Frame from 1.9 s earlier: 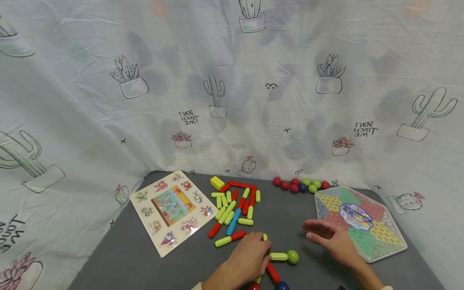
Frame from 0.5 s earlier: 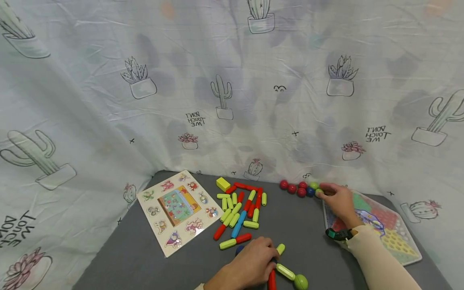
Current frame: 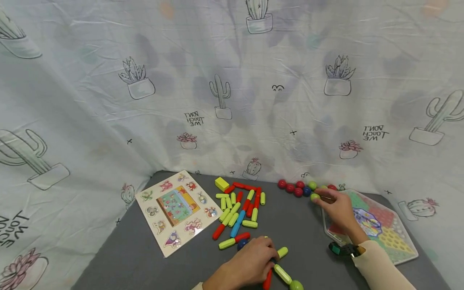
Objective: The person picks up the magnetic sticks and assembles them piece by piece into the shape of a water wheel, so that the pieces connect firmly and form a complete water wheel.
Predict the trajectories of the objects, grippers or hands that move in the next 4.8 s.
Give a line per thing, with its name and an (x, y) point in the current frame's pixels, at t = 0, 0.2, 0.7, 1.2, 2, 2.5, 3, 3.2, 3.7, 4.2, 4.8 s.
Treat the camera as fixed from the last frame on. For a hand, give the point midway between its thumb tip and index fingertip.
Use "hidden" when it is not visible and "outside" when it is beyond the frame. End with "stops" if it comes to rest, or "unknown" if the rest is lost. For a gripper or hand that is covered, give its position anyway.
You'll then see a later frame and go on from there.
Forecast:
magnetic stick-and-ball wheel assembly: (273, 266) (274, 267) (281, 273) (281, 273) (277, 271) stops
green magnetic ball: (315, 197) (311, 210) (305, 250) (303, 253) (302, 262) (306, 274) (307, 282) stops
dark blue magnetic ball: (307, 191) (307, 191) (307, 191) (307, 191) (307, 191) (307, 191) (307, 191) (307, 191) (309, 215) (300, 241) (292, 249)
left hand: (275, 269) (275, 269) (285, 268) (283, 269) (280, 276) (281, 277) (281, 276) (281, 277) (282, 267) (284, 264) (279, 271)
right hand: (314, 197) (312, 209) (306, 248) (304, 252) (312, 223) (311, 188) (306, 190) (307, 191) (310, 215) (301, 241) (295, 247)

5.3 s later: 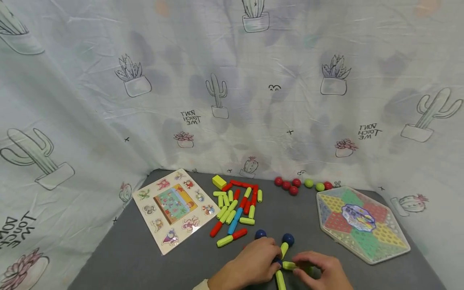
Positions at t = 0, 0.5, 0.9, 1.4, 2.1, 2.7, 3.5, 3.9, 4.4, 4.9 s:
magnetic stick-and-ball wheel assembly: (277, 264) (281, 262) (283, 265) (281, 262) (285, 257) stops
green magnetic ball: (306, 269) (309, 257) (310, 255) (305, 247) (302, 237) (302, 236) (302, 235) stops
dark blue magnetic ball: (288, 239) (285, 235) (284, 236) (279, 233) (275, 229) (275, 229) (276, 228) (274, 228) (273, 228) (271, 230)
yellow-green magnetic stick: (225, 240) (225, 240) (225, 240) (225, 240) (226, 247) (233, 239) (266, 233) (265, 234) (266, 236) (265, 242)
left hand: (280, 268) (284, 265) (282, 269) (230, 242) (229, 248) (236, 243) (267, 237) stops
right hand: (291, 267) (282, 277) (282, 271) (278, 268) (283, 262) (283, 262) (283, 262) (281, 258) (279, 262) (283, 263)

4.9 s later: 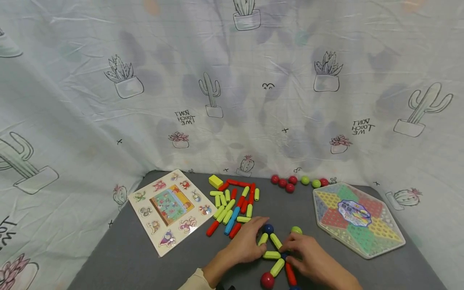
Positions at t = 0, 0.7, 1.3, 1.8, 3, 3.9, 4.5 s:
magnetic stick-and-ball wheel assembly: (284, 255) (296, 246) (293, 247) stops
green magnetic ball: (296, 231) (282, 221) (273, 223) (273, 223) (272, 223) (271, 223) (268, 228)
dark blue magnetic ball: (268, 229) (270, 244) (266, 251) (265, 252) (265, 251) (265, 254) (267, 259)
yellow-green magnetic stick: (262, 240) (278, 258) (278, 264) (278, 264) (277, 264) (277, 266) (281, 270)
red magnetic stick: (235, 230) (235, 230) (235, 230) (238, 224) (260, 226) (267, 235) (269, 239)
left hand: (267, 235) (268, 248) (232, 229) (235, 236) (259, 232) (267, 245) (267, 249)
right hand: (280, 261) (291, 249) (288, 251) (287, 251) (287, 250) (282, 245) (285, 248)

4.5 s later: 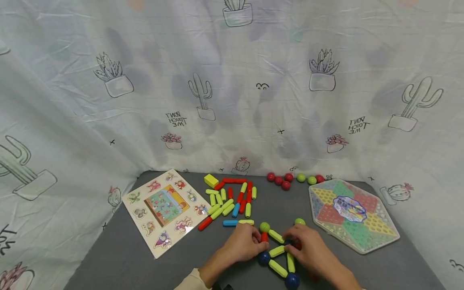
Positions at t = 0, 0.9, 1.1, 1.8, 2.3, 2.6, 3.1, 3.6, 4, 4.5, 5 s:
magnetic stick-and-ball wheel assembly: (289, 245) (280, 250) (279, 251) (278, 252) stops
green magnetic ball: (265, 227) (252, 241) (251, 242) (250, 250) (249, 254) (250, 255) (248, 257) (252, 269) (264, 278) (277, 287) (271, 285)
dark blue magnetic ball: (263, 258) (261, 276) (260, 276) (264, 282) (264, 284) (265, 284) (265, 285) (283, 286) hidden hidden hidden
yellow-green magnetic stick: (278, 268) (278, 281) (277, 282) (281, 284) (282, 285) (282, 285) (282, 286) (295, 279) hidden hidden hidden
red magnetic stick: (265, 239) (257, 258) (256, 258) (256, 264) (256, 267) (256, 268) (256, 270) (267, 279) (281, 284) (292, 285) (287, 283)
yellow-green magnetic stick: (246, 222) (240, 222) (243, 216) (259, 235) (256, 237) (256, 236) (254, 239) (252, 248) (259, 261) (264, 279) (261, 272)
left hand: (264, 248) (242, 224) (245, 220) (258, 240) (255, 244) (256, 246) (252, 249) (251, 262) (238, 245) (225, 227) (230, 232)
right hand: (281, 247) (274, 254) (273, 256) (274, 249) (270, 250) (266, 242) (261, 244) (257, 247) (272, 255) (272, 262) (270, 257)

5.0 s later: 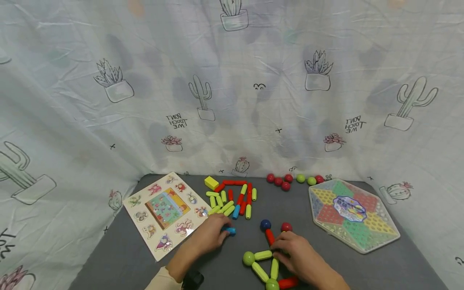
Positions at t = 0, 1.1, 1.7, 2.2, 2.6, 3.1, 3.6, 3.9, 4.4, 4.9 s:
green magnetic ball: (272, 285) (266, 285) (268, 287) (273, 289) (296, 284) (307, 278) stops
yellow-green magnetic stick: (260, 271) (256, 269) (256, 272) (260, 277) (280, 279) (291, 277) stops
light blue magnetic stick: (230, 230) (253, 236) (252, 240) (252, 243) (256, 258) (264, 264) stops
red magnetic stick: (205, 224) (205, 224) (205, 224) (205, 224) (205, 224) (205, 224) (205, 226) (205, 233) (237, 222) (255, 233)
left hand: (230, 233) (253, 241) (251, 247) (251, 242) (251, 247) (242, 238) (206, 226) (209, 231) (237, 228) (255, 239)
right hand: (270, 258) (269, 243) (260, 245) (270, 260) (273, 255) (277, 251) stops

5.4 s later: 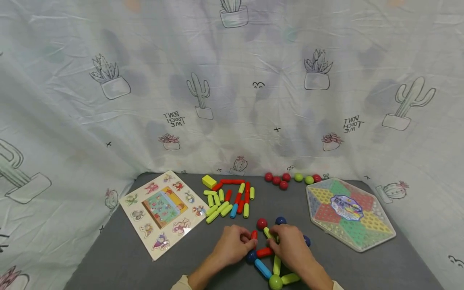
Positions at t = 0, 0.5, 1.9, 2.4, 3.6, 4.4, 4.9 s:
magnetic stick-and-ball wheel assembly: (277, 251) (276, 251) (287, 245) (287, 246) (281, 247) stops
dark blue magnetic ball: (307, 241) (306, 241) (295, 221) (295, 221) (290, 223) (286, 223) (286, 222)
yellow-green magnetic stick: (291, 279) (292, 279) hidden hidden hidden hidden (304, 262)
light blue magnetic stick: (263, 269) (263, 271) (296, 275) (295, 275) (288, 278) stops
red magnetic stick: (254, 238) (255, 240) (270, 260) (269, 260) (262, 262) stops
yellow-green magnetic stick: (212, 217) (212, 217) hidden (213, 220) (255, 229) (258, 234) (258, 233)
left hand: (255, 245) (255, 247) (216, 222) (213, 220) (255, 230) (259, 238) (258, 236)
right hand: (267, 241) (267, 245) (283, 250) (282, 250) (276, 252) (274, 253) (283, 237)

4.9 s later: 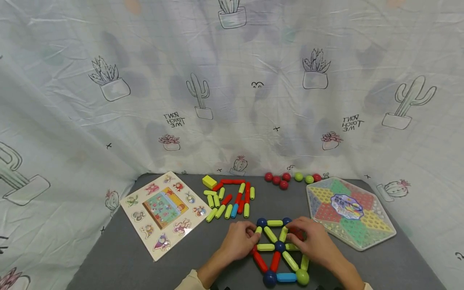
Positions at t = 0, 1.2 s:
left hand: (258, 236) (217, 217)
right hand: (284, 236) (290, 226)

